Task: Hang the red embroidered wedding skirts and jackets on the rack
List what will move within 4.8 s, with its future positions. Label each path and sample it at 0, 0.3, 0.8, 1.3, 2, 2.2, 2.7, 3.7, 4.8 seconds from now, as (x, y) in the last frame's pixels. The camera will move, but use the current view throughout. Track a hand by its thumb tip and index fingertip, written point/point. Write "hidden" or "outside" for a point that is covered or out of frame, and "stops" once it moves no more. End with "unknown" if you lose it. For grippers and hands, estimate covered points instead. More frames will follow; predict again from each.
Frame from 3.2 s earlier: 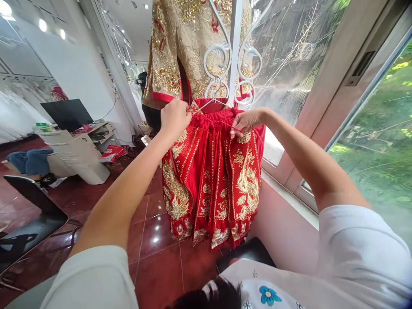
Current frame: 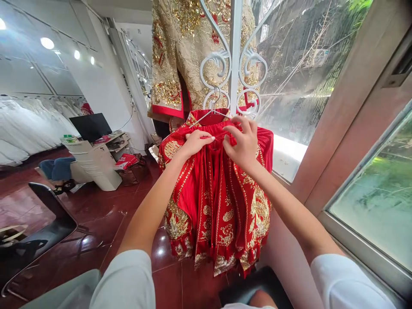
red embroidered pleated skirt: (216, 193) (215, 195) (213, 194) (214, 194) (215, 194) (215, 193) (215, 185) (217, 182) (213, 184)
left hand: (215, 138)/(213, 143) (214, 140)/(213, 144) (211, 140)/(213, 137) (204, 133)/(205, 138) (199, 138)/(200, 139) (206, 176)/(205, 167) (207, 197)/(207, 201) (231, 202)/(230, 201) (215, 207)/(216, 206)
right hand: (226, 136)/(221, 130) (218, 142)/(217, 144) (231, 156)/(237, 161) (233, 127)/(235, 136) (243, 130)/(249, 136) (245, 145)/(242, 141) (223, 190)/(221, 178) (235, 194)/(233, 191) (219, 204)/(218, 204)

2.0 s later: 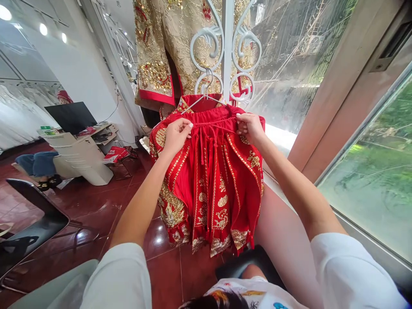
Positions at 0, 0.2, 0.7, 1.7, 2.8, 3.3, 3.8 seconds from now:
red embroidered pleated skirt: (209, 180) (209, 179) (208, 173) (210, 170) stops
left hand: (191, 125)/(193, 126) (199, 163)/(198, 154) (201, 184)/(202, 189) (225, 188)/(224, 188) (209, 193)/(211, 193) stops
right hand: (236, 116)/(242, 123) (237, 131)/(235, 127) (217, 177)/(214, 166) (229, 180)/(227, 178) (213, 190)/(212, 190) (213, 193)/(214, 196) (213, 188)/(216, 191)

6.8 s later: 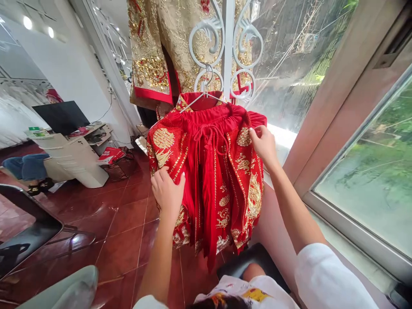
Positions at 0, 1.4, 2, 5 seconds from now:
red embroidered pleated skirt: (207, 179) (211, 180) (214, 181) (185, 177)
left hand: (177, 174)/(168, 169) (164, 166)/(167, 166) (155, 127)/(154, 128) (292, 278)/(279, 209)
right hand: (252, 128)/(254, 131) (260, 128)/(262, 132) (265, 120)/(262, 124) (310, 173)/(322, 165)

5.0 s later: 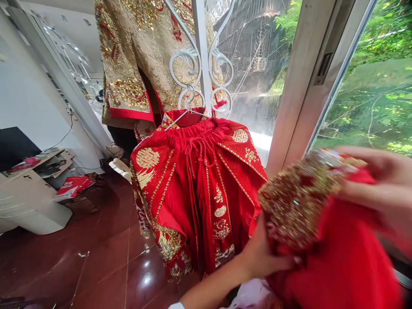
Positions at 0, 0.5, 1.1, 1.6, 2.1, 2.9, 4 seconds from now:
red jacket with gold embroidery: (328, 232) (247, 183) (244, 200) (226, 194) (223, 225) outside (92, 284)
left hand: (303, 270)/(276, 206) (223, 208)/(215, 198) (212, 211)/(210, 206) (175, 177)/(175, 180) (197, 168)/(195, 162) outside (17, 235)/(18, 219)
right hand: (302, 170)/(308, 163) (231, 113)/(237, 113) (233, 123)/(235, 122) (257, 121)/(253, 116) (213, 169)/(209, 167) (133, 251)/(123, 250) (130, 176)/(136, 172)

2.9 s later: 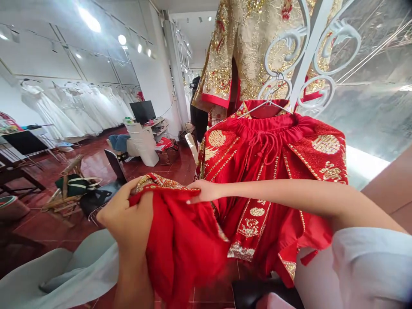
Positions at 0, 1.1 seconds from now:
red jacket with gold embroidery: (180, 232) (172, 202)
left hand: (143, 187)/(141, 177) (155, 158)/(155, 150)
right hand: (191, 199)/(185, 194) (202, 148)/(206, 146)

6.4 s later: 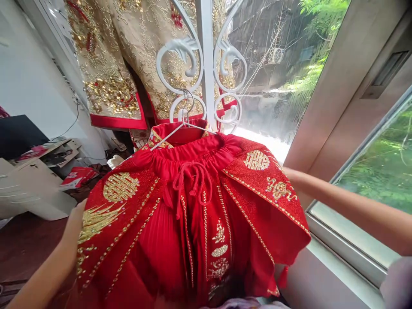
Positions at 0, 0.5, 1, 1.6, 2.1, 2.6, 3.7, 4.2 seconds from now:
red jacket with gold embroidery: hidden (85, 180) (111, 158) (178, 125) (173, 115) (181, 134) (145, 218) (150, 195)

